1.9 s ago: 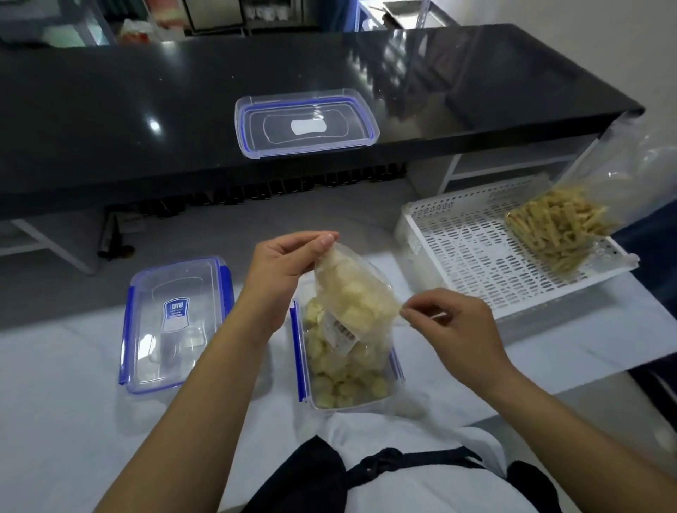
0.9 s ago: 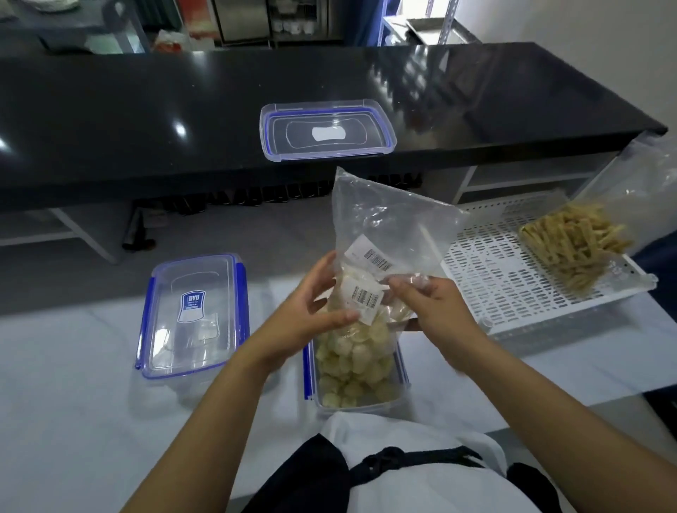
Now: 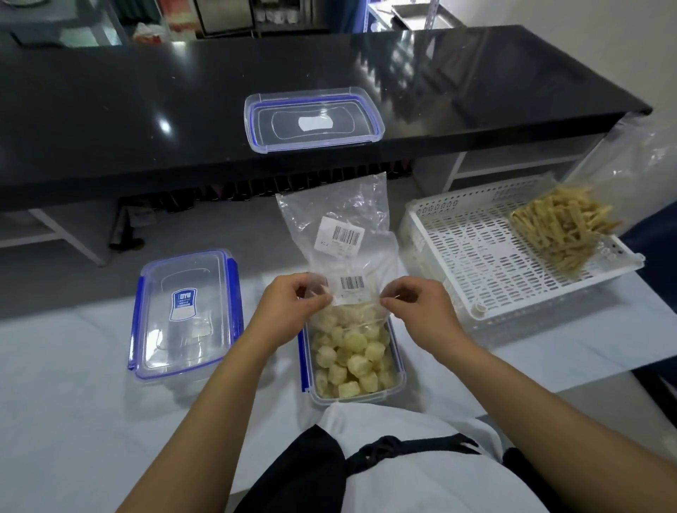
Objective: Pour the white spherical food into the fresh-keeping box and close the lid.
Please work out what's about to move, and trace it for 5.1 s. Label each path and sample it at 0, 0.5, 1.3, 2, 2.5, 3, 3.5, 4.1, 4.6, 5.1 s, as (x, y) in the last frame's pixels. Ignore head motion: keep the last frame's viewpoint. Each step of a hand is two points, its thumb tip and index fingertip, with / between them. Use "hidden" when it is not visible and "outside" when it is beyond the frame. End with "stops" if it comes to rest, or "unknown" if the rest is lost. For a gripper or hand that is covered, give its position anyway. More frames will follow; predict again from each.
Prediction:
clear plastic bag with two barcode labels: (344, 252) (335, 232) (433, 236) (486, 246) (480, 254) stops
clear food box with blue clips: (351, 351) (351, 351) (351, 351) (351, 351) (351, 351) (351, 351) (370, 327) (386, 302) stops
clear lid with blue rim: (314, 121) (314, 121) (314, 121) (314, 121) (314, 121) (314, 121) (314, 121) (314, 121) (314, 121) (315, 139)
left hand: (331, 293)/(331, 284) (312, 277)/(316, 264) (398, 259)/(401, 229) (442, 274)/(439, 245) (376, 290)/(365, 263) (316, 315)/(296, 303) (329, 308)/(321, 301) (350, 293)/(343, 281) (318, 207)/(313, 175) (288, 166)/(292, 160)
right hand: (385, 301)/(383, 301) (385, 285)/(387, 287) (498, 266)/(497, 247) (518, 251)/(518, 238) (452, 264)/(445, 244) (466, 264)/(452, 240) (413, 284)/(400, 295) (415, 267)/(410, 263) (415, 250)/(406, 236) (456, 228)/(447, 213)

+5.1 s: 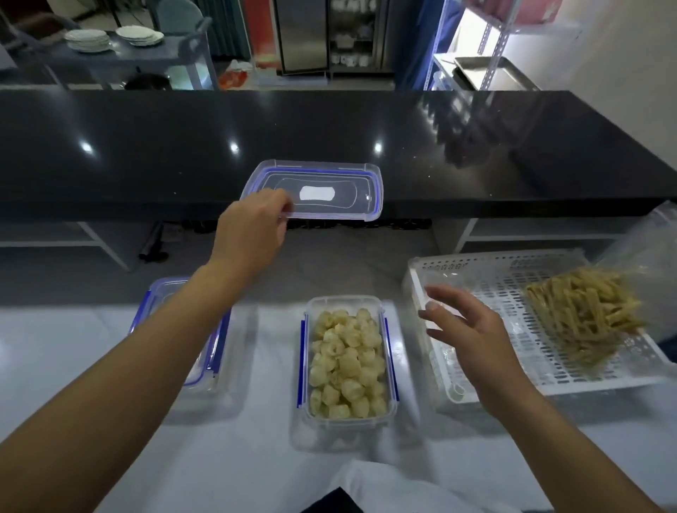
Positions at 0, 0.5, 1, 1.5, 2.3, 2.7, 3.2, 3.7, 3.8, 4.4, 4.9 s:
clear food box with blue clips: (347, 362) (347, 362) (347, 362) (352, 380) (348, 371) (346, 362) (347, 360) (350, 366) (346, 366) (338, 376) (338, 376)
clear lid with blue rim: (315, 191) (352, 303) (346, 349) (351, 371) (347, 359) (345, 348) (347, 350) (348, 357) (346, 359) (338, 369) (338, 369)
left hand: (279, 216)/(284, 211) (304, 332)/(297, 294) (313, 362)/(312, 340) (316, 376)/(317, 351) (309, 362)/(318, 350) (312, 350)/(317, 337) (315, 355)/(320, 335) (316, 368)/(320, 346) (316, 373)/(316, 349) (306, 379)/(281, 347) (301, 380)/(290, 350)
right hand: (426, 303)/(423, 285) (402, 334)/(406, 296) (379, 368)/(376, 351) (385, 385)/(379, 366) (384, 364)/(373, 356) (379, 356)/(369, 353) (383, 353)/(375, 346) (380, 363)/(374, 350) (381, 366)/(376, 353) (371, 373)/(395, 343) (374, 381)/(379, 354)

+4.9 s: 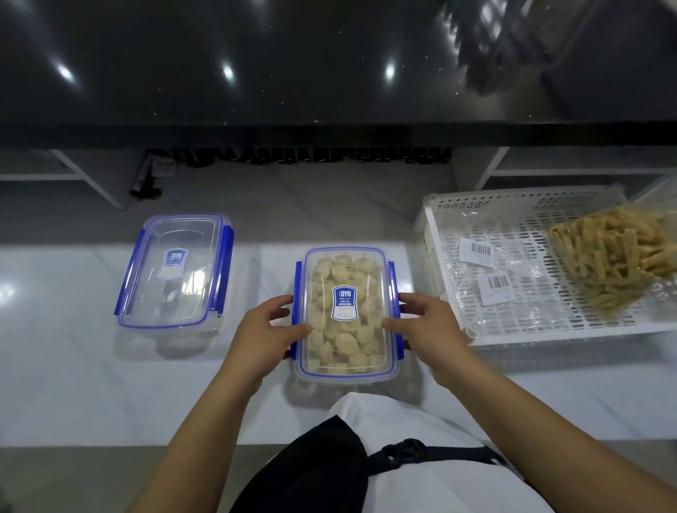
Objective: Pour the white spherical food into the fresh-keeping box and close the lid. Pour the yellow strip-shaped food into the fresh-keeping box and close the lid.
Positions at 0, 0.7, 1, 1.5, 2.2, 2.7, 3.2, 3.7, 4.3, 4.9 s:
clear food box with blue clips: (346, 317) (349, 283) (354, 276) (353, 269) stops
clear lid with blue rim: (346, 311) (349, 275) (354, 269) (353, 262) stops
clear food box with blue clips: (177, 278) (177, 278) (177, 278) (175, 277) (175, 336) (163, 342) (150, 354) (150, 354) (180, 353) (181, 356)
clear lid with blue rim: (175, 270) (175, 270) (175, 270) (175, 269) (184, 327) (174, 331) (167, 328) (190, 276) (247, 236) (244, 246)
left hand: (308, 321)/(296, 292) (312, 284)/(309, 258) (319, 277)/(313, 247) (147, 252)/(126, 234) (126, 356)/(129, 330) (130, 352)/(122, 324) (113, 353)/(109, 322) (137, 317)/(129, 283) (112, 379)/(120, 333) (227, 298)/(210, 247)
right hand: (383, 323)/(388, 296) (389, 290)/(380, 279) (388, 279)/(384, 265) (246, 268)/(263, 231) (224, 326)/(227, 309) (230, 335)/(222, 320) (200, 333)/(195, 326) (237, 307)/(220, 292) (255, 258)/(244, 258) (347, 298)/(366, 249)

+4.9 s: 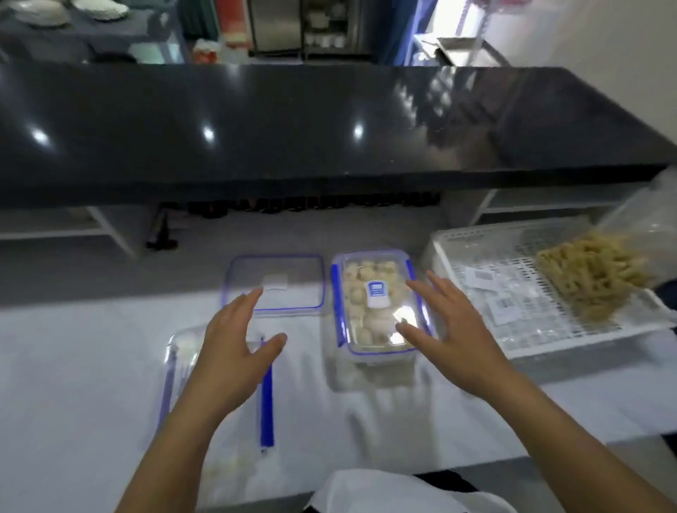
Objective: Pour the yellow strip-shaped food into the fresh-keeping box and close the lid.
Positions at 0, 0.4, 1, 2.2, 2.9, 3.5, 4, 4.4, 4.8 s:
clear zip bag for yellow strips: (605, 259) (605, 259) (615, 255) (538, 209) (393, 294) (350, 365) (345, 360) (334, 349) (331, 310)
left hand: (280, 334)/(257, 287) (584, 299)/(576, 249) outside outside (395, 362)/(435, 178) (284, 376)/(315, 317) (220, 373)/(249, 319) (199, 345)/(202, 339) (173, 341)/(168, 335)
right hand: (395, 323)/(403, 278) (640, 339)/(664, 313) outside (649, 289)/(542, 244) (429, 399)/(407, 324) (354, 445)/(358, 352) (351, 443)/(349, 352) (342, 388)/(338, 330) (339, 358)/(314, 302)

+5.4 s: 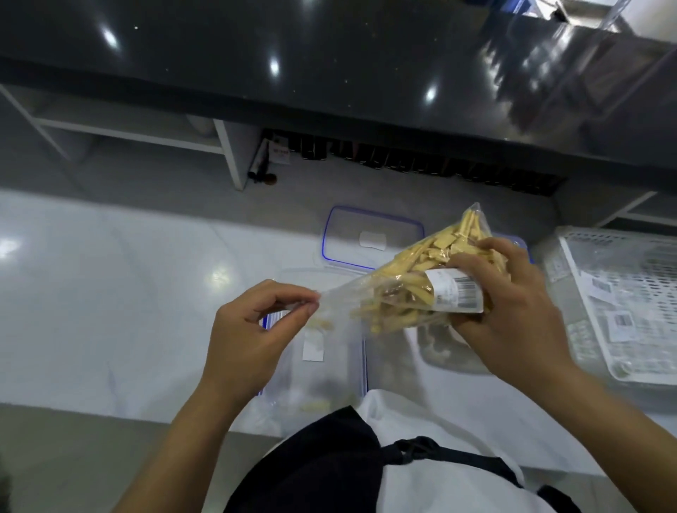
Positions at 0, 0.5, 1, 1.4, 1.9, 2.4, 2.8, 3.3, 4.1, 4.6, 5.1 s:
clear zip bag for yellow strips: (423, 286) (433, 310) (446, 312) (451, 316) (436, 318) (433, 310) (407, 313) (392, 280) (323, 305) (323, 306) (328, 302)
left hand: (309, 305)/(318, 295) (351, 268)/(369, 259) (392, 260)/(413, 248) (395, 262)/(420, 254) (393, 260)/(416, 253) (313, 277)/(324, 264) (274, 313)/(280, 302) (276, 336)/(280, 329) (302, 398)/(297, 388) (301, 386)/(299, 383) (300, 233)/(300, 197)
right hand: (451, 318)/(448, 264) (455, 345)/(467, 291) (493, 324)/(512, 297) (501, 307)/(492, 312) (483, 320)/(480, 314) (490, 307)/(474, 297) (463, 298)/(459, 296) (448, 249)/(440, 241) (337, 238)/(327, 229) (339, 248)/(329, 230) (353, 255)/(336, 222)

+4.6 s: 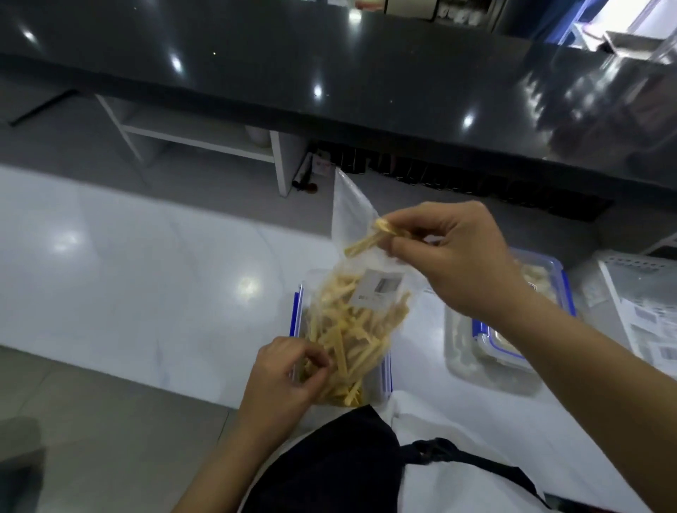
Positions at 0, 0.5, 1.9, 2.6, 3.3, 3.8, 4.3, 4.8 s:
clear zip bag for yellow strips: (360, 296) (365, 290) (351, 280) (351, 277) (353, 218) (407, 200) (558, 330) outside
left hand: (332, 371)/(330, 369) (347, 225)/(348, 195) (323, 280)/(328, 292) (316, 265)/(328, 258) (316, 215)/(326, 222) (354, 208)/(364, 215) (537, 285)/(537, 303) outside
right hand: (379, 242)/(372, 225) (393, 248)/(379, 218) (387, 288)/(375, 288) (391, 274)/(385, 269) (412, 233)/(393, 233) (465, 242)/(457, 241) (669, 357)/(670, 330) outside

